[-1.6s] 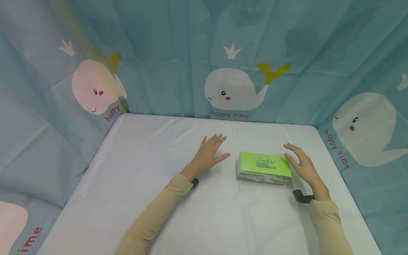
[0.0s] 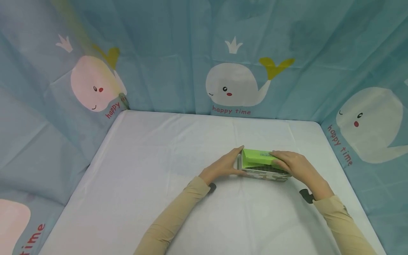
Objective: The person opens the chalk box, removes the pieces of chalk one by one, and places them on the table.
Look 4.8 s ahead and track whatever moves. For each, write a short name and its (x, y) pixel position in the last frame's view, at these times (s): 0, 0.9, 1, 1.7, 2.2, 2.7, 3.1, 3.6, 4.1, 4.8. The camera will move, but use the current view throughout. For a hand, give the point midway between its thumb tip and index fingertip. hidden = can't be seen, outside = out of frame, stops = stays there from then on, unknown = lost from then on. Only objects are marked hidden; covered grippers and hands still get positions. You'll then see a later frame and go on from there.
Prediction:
left hand: (242, 160) (242, 157) (242, 157) (241, 158) (243, 156) (258, 156) (253, 153) (240, 150) (229, 153) (231, 160)
right hand: (271, 159) (286, 130) (288, 129) (286, 140) (285, 147) (272, 156) (286, 152) (304, 153) (308, 159) (298, 164)

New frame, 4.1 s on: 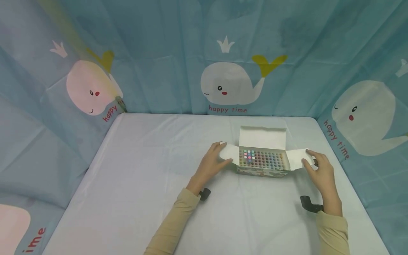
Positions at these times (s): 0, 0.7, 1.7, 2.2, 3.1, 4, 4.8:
mint green chalk stick: hidden hidden hidden hidden (251, 152) (225, 147) (207, 167)
left hand: (225, 152) (227, 159) (243, 154) (250, 152) (251, 148) (221, 138) (203, 158)
right hand: (305, 155) (295, 160) (266, 157) (260, 159) unknown

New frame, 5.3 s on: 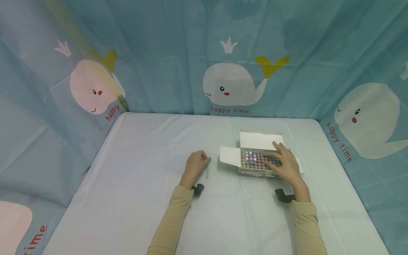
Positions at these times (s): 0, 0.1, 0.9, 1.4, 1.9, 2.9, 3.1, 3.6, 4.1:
mint green chalk stick: hidden hidden hidden hidden hidden (255, 153) (255, 152) (241, 148) (222, 153)
left hand: (204, 160) (205, 160) (210, 150) (234, 146) (251, 156) (255, 151) (253, 146) (238, 140) (219, 142)

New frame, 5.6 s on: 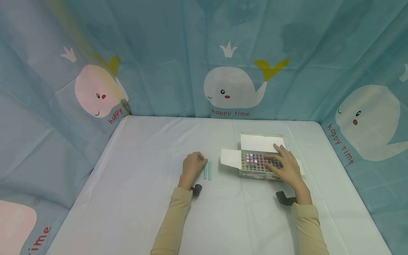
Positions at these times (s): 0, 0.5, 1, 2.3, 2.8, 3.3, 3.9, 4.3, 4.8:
white chalk stick: hidden hidden hidden (256, 158) (252, 157) (228, 150) (208, 158) (201, 167) (200, 170)
left hand: (201, 160) (214, 147) (237, 153) (254, 157) (248, 150) (225, 142) (206, 147) (198, 157) (196, 161)

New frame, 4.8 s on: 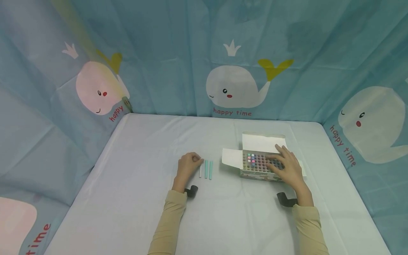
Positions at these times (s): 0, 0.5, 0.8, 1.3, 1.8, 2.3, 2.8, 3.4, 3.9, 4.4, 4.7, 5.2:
white chalk stick: hidden hidden hidden hidden hidden hidden hidden (253, 153) (252, 151) (243, 153) (234, 153) (217, 155)
left hand: (197, 160) (198, 159) (204, 154) (225, 154) (240, 155) (249, 155) (250, 155) (251, 150) (248, 146) (239, 144) (230, 143) (215, 147)

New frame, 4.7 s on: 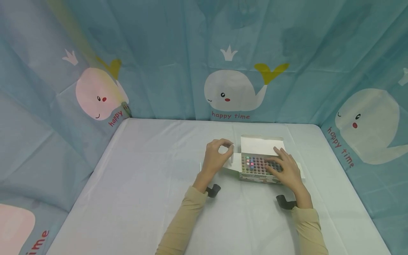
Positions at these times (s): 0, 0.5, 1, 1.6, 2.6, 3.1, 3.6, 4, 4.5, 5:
white chalk stick: (232, 156) (216, 158) (204, 165) (196, 172) stops
left hand: (228, 146) (214, 150) (201, 156) (192, 162) (193, 159) (213, 153) (230, 154) (242, 158) (250, 161) (251, 159)

